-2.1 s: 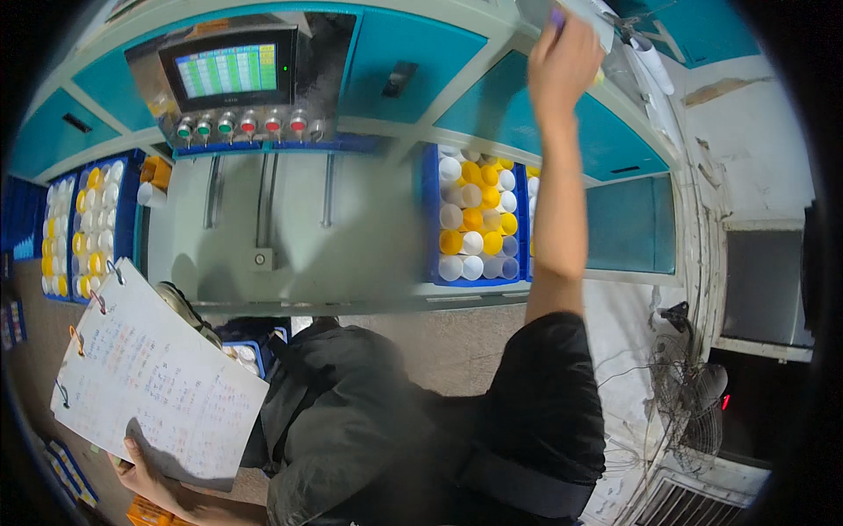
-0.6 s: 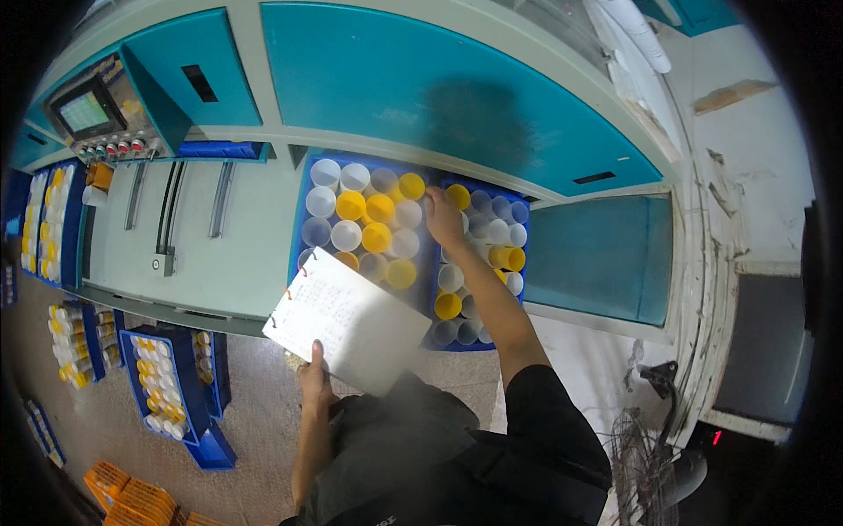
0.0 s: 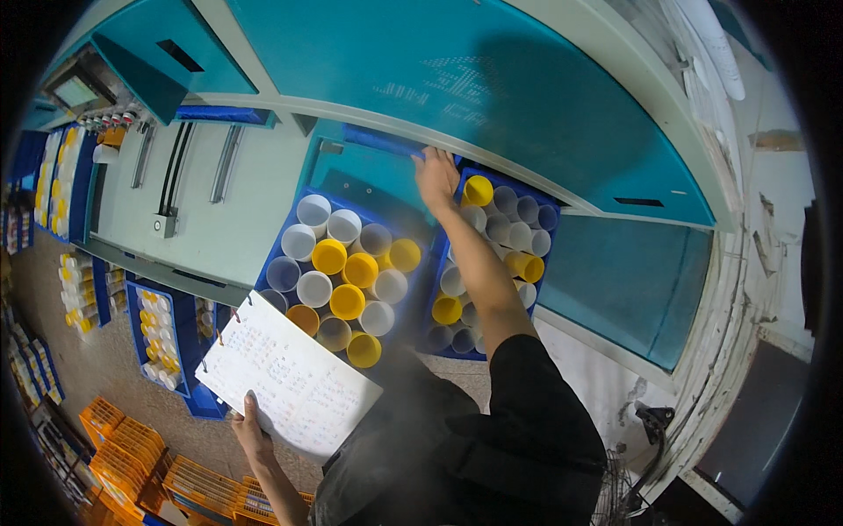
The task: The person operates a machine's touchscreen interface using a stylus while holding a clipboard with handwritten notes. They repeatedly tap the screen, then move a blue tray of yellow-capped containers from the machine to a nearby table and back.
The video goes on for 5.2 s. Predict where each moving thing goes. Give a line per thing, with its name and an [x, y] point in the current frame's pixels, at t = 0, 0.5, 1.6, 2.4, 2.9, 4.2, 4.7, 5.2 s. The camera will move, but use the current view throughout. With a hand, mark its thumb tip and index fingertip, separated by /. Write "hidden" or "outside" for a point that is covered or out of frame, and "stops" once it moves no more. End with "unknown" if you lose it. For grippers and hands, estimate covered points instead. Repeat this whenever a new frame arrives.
ring-bound handwritten notes: [287, 375] [290, 381] [288, 290] [292, 293] [314, 321] [327, 328] [336, 305] [336, 306]
blue crate of mostly white cups: [490, 263] [490, 263] [490, 263] [490, 263] [490, 263] [490, 263] [480, 265] [477, 309]
empty blue plastic bin: [389, 142] [448, 253] [352, 483] [347, 511] [473, 432] [398, 145] hidden hidden
left hand: [246, 395]/[251, 394] [249, 381]/[256, 377] [256, 312]/[248, 271] [262, 304]/[267, 285] [296, 322]/[297, 305] [305, 356]/[299, 344] [293, 334]/[299, 326] [300, 365]/[318, 362]
right hand: [413, 155]/[423, 150] [465, 291]/[478, 286] [347, 484]/[345, 482] [355, 514]/[354, 513] [481, 453]/[478, 457] [434, 192]/[438, 174] [513, 342]/[487, 340] [506, 351]/[514, 346]

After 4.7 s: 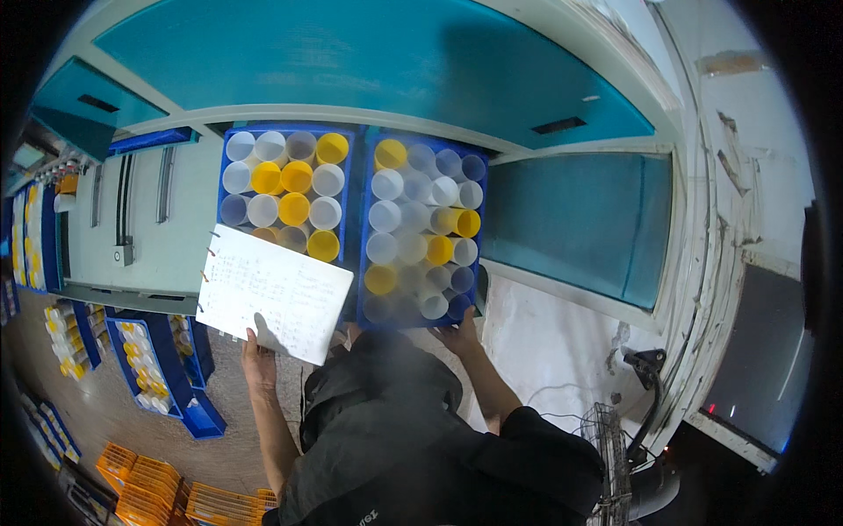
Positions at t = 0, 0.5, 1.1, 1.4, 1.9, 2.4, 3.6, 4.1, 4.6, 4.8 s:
blue crate of mostly white cups: [423, 231] [419, 273] stops
empty blue plastic bin: hidden [427, 146] [430, 155] [452, 176] [511, 425] [391, 479] [455, 394] [438, 184] [437, 149] [439, 145]
left hand: [248, 330]/[256, 323] [263, 361]/[283, 356] [357, 373]/[354, 365] [359, 368]/[352, 367] [338, 376]/[339, 374] [373, 380]/[366, 365] [309, 364]/[307, 354] [262, 345]/[266, 337] [252, 341]/[255, 341] [257, 340]/[255, 343]
right hand: [473, 304]/[448, 306] [466, 314]/[474, 308] [447, 156]/[457, 151] [476, 188]/[487, 183] [496, 451]/[505, 445] [400, 490]/[401, 490] [476, 426]/[480, 420] [467, 205]/[472, 199] [451, 153]/[457, 148] [447, 152]/[459, 137]

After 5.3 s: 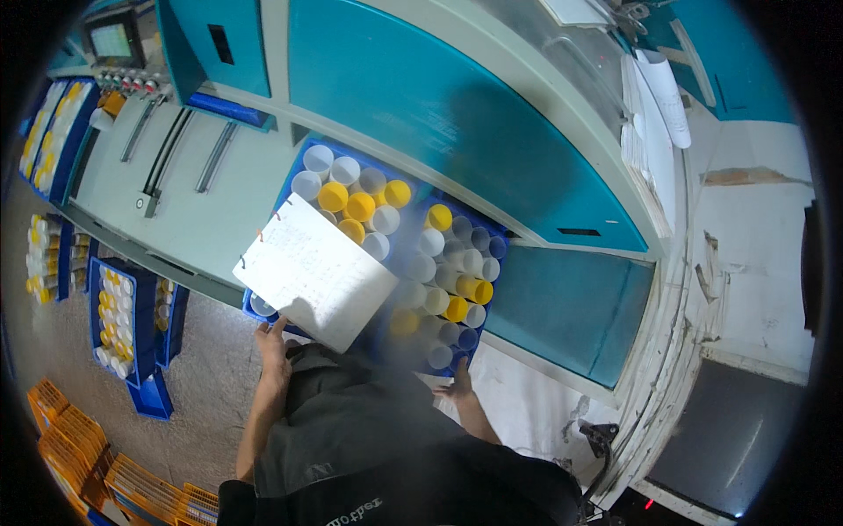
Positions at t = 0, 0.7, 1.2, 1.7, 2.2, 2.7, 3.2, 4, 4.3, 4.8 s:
ring-bound handwritten notes: [314, 272] [316, 270] [73, 236] [60, 274] [51, 307] [28, 317] [46, 236] stops
blue crate of yellow and white cups: [337, 218] [118, 167] stops
blue crate of mostly white cups: [444, 287] [417, 260] stops
left hand: [282, 315]/[264, 318] [268, 269]/[251, 261] [35, 273]/[33, 269] [28, 312]/[26, 316] unknown
right hand: [453, 354]/[456, 357] [417, 295]/[430, 284] [379, 311]/[395, 338] [162, 104]/[147, 75] [123, 7]/outside outside [108, 88]/[116, 65] unknown

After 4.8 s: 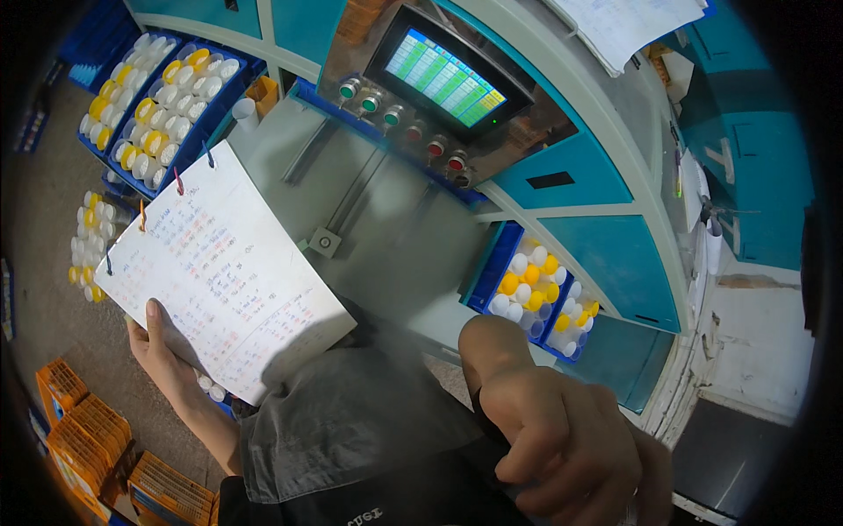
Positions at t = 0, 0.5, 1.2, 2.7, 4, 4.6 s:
ring-bound handwritten notes: [224, 270] [224, 272] [207, 277] stops
left hand: [148, 302]/[146, 293] [137, 308]/[137, 302] outside outside outside outside
right hand: outside [469, 143]/[506, 103] [390, 108]/[437, 72] [398, 124]/[439, 83] [406, 144]/[458, 112] [395, 130]/[445, 97]

